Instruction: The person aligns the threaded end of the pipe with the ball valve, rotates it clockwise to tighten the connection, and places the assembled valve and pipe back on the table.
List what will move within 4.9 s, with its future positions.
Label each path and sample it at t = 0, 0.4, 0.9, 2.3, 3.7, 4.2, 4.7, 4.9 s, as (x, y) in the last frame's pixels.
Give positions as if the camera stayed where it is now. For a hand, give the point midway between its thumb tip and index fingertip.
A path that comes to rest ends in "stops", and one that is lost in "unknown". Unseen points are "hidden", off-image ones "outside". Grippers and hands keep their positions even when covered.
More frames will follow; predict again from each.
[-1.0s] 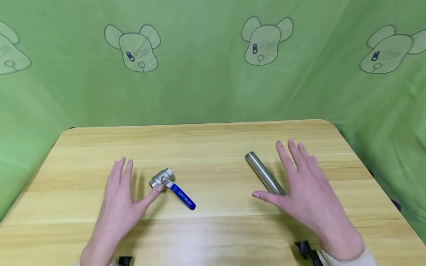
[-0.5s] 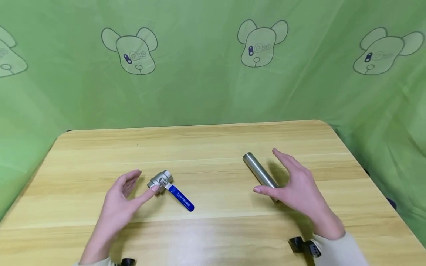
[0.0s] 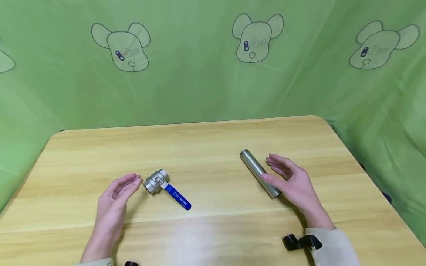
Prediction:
left hand: (149, 177) (153, 180) (159, 182) (168, 180) (170, 178) (171, 177) (168, 177) (166, 175)
right hand: (277, 163) (277, 164) (273, 166) (270, 179) stops

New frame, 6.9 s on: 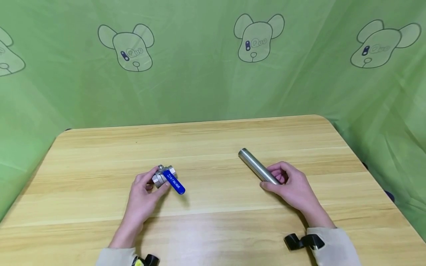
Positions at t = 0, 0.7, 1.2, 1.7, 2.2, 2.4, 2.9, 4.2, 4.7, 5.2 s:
steel ball valve with blue handle: (165, 175) (161, 175) (162, 175) (183, 180) (192, 185) (188, 184) (192, 186) (194, 186) (189, 181) (188, 182)
threaded steel pipe: (260, 169) (259, 169) (254, 170) (243, 173) (236, 178) (235, 176) (236, 179) (236, 180) (231, 177) (230, 177)
left hand: (174, 174) (171, 175) (174, 175) (192, 181) (200, 186) (203, 185) (200, 187) (202, 185) (198, 181) (197, 181)
right hand: (273, 176) (273, 174) (273, 170) (265, 170) (259, 174) (259, 174) (258, 176) (257, 173) (259, 165) (260, 169)

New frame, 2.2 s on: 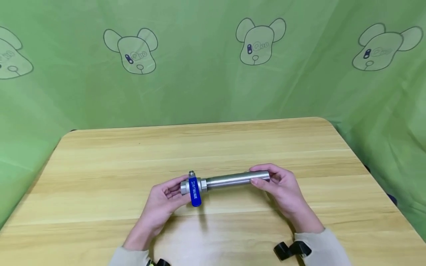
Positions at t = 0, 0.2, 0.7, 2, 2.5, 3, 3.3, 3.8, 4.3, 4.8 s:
steel ball valve with blue handle: (194, 186) (190, 185) (194, 187) (196, 186) (191, 182) (190, 183) (189, 182) stops
threaded steel pipe: (238, 179) (236, 177) (237, 180) (237, 181) (233, 179) (231, 178) stops
left hand: (202, 186) (205, 186) (202, 187) (204, 186) (200, 181) (199, 182) (199, 182) (198, 182) stops
right hand: (260, 176) (260, 175) (259, 177) (259, 174) (260, 166) (261, 171) (260, 169) (257, 175) (256, 174) (259, 176)

